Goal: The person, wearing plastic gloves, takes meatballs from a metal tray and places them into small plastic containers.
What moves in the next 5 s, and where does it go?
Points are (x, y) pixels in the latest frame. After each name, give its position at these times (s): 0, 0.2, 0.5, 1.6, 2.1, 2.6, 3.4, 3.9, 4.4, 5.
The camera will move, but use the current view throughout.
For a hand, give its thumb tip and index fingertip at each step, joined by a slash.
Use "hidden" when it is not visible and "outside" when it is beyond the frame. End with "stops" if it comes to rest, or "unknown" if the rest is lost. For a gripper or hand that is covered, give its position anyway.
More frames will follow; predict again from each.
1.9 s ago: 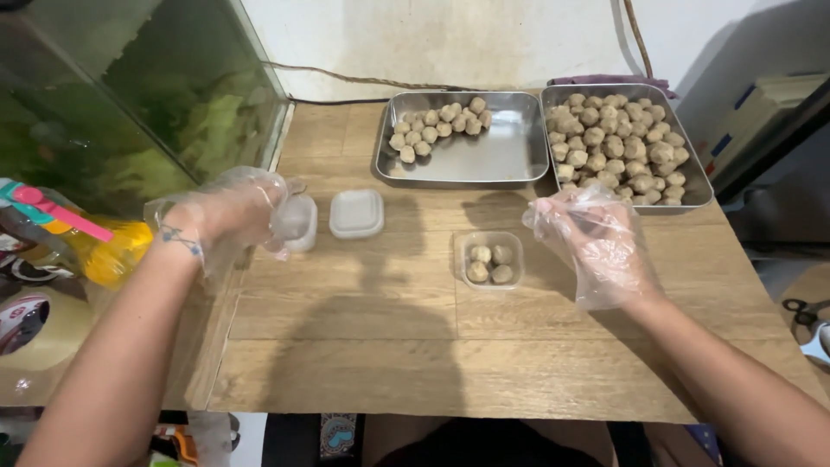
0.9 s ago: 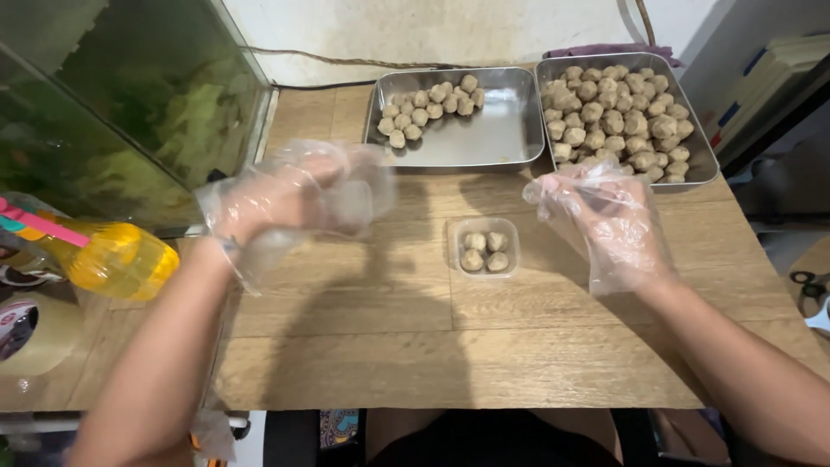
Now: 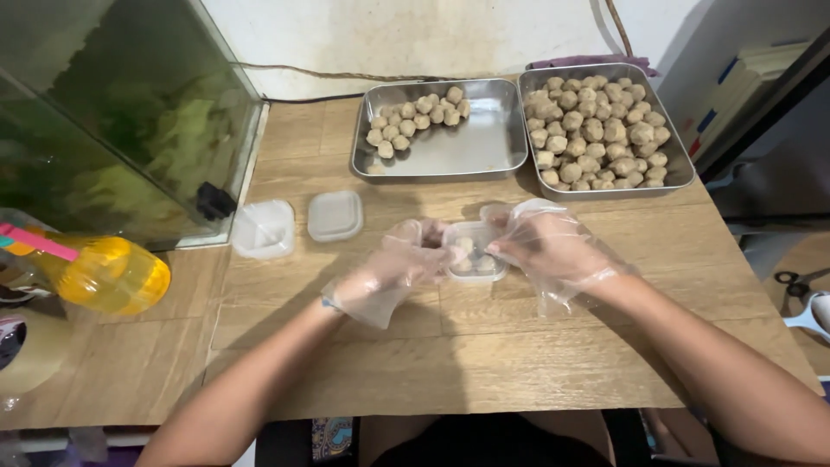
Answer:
small clear plastic container: (475, 256) (485, 255) (607, 296) hidden hidden hidden hidden hidden hidden hidden
square translucent plastic lid: (475, 248) (485, 248) (608, 289) hidden hidden hidden hidden hidden hidden hidden
small clear plastic container: (265, 228) (265, 228) (265, 228) (259, 230) (261, 225) (437, 272) (478, 258) (460, 249) (469, 252) (478, 252)
meatball: (463, 108) (463, 108) (463, 108) (463, 108) (463, 108) (463, 108) (458, 111) hidden hidden (491, 246)
left hand: (462, 259)/(460, 240) (477, 253)/(476, 236) (561, 275)/(570, 254) (230, 257)/(249, 254) (239, 246)/(238, 228) (426, 298)/(443, 301) (473, 288)/(464, 285) (472, 285)/(487, 268) (472, 284)/(464, 279) (471, 294)/(469, 276)
right hand: (477, 249)/(483, 246) (477, 236)/(481, 227) (464, 189)/(466, 172) (522, 209)/(508, 194) (599, 189)/(625, 191) (566, 221)/(540, 199) (454, 159)/(462, 146) (492, 257)/(489, 248) (467, 127)/(468, 132) (455, 117)/(462, 119)

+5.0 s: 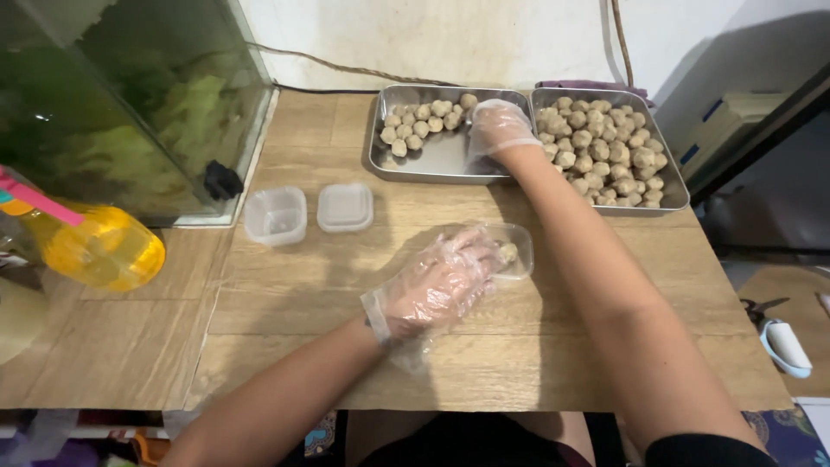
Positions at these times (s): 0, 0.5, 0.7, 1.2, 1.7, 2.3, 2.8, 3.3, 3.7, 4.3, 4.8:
square translucent plastic lid: (345, 206) (345, 206) (345, 206) (345, 206) (345, 206) (345, 206) (345, 206) (345, 206) (345, 206) (353, 201) (493, 229)
meatball: hidden (460, 111) (460, 111) (460, 111) (460, 111) (460, 111) (456, 107) (468, 147) (479, 186) (501, 261) (502, 260)
left hand: (489, 293)/(486, 276) (487, 278)/(512, 253) (487, 279)/(505, 260) (490, 282)/(490, 274) (488, 286)/(485, 245) (498, 289)/(490, 268) (497, 279)/(491, 259) (496, 239)/(479, 188) (375, 256)/(354, 217) (345, 244)/(343, 202) (475, 277)/(474, 223)
right hand: (473, 122)/(479, 125) (528, 226)/(530, 227) (513, 273)/(520, 269) (512, 167)/(509, 169) (507, 189)/(504, 184) (510, 148)/(487, 137) (455, 135)/(462, 132) (475, 162)/(485, 157) (499, 264)/(488, 248) (513, 222)/(514, 214) (532, 217)/(532, 199)

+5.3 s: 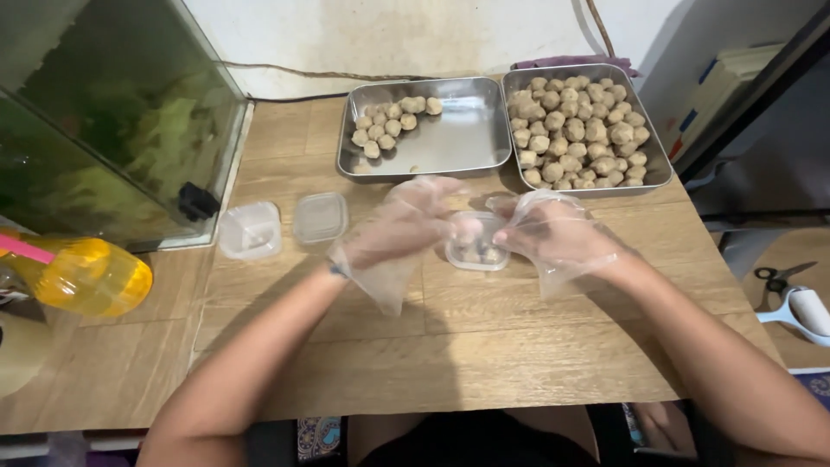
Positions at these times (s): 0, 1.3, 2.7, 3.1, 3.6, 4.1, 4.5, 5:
small clear plastic container: (250, 230) (250, 230) (456, 278) (502, 280) (497, 274) (495, 272) (497, 276) (502, 277)
left hand: (464, 253)/(476, 207) (369, 262)/(374, 257) (441, 305)/(458, 315) (483, 310)/(476, 297) (471, 308)/(478, 298) (482, 311)/(496, 281) (478, 302)/(475, 280) (474, 295)/(492, 278)
right hand: (484, 239)/(490, 238) (463, 212)/(466, 180) (493, 211)/(471, 112) (381, 148)/(391, 143) (476, 197)/(480, 203) (487, 180)/(471, 162) (433, 135)/(434, 117) (493, 248)/(518, 258)

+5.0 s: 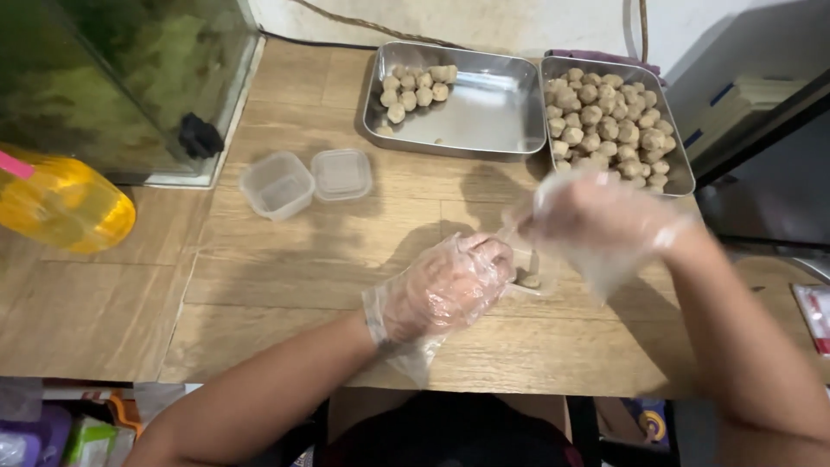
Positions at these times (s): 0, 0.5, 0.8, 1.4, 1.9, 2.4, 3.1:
small clear plastic container: (524, 265) (525, 262) (525, 260) (522, 258) (516, 257) (520, 253) (512, 248)
meatball: hidden hidden hidden (456, 100) (456, 100) (448, 115) hidden
left hand: (496, 280)/(515, 265) (516, 295)/(508, 271) (498, 289)/(498, 261) (499, 285)/(492, 265) (502, 283)/(495, 277) (494, 283)/(495, 259) (422, 253)/(408, 209)
right hand: (524, 234)/(547, 248) (489, 146)/(487, 146) (429, 115)/(439, 105) (476, 153)/(489, 146) (506, 242)/(514, 249) (447, 124)/(455, 117) (514, 242)/(533, 239)

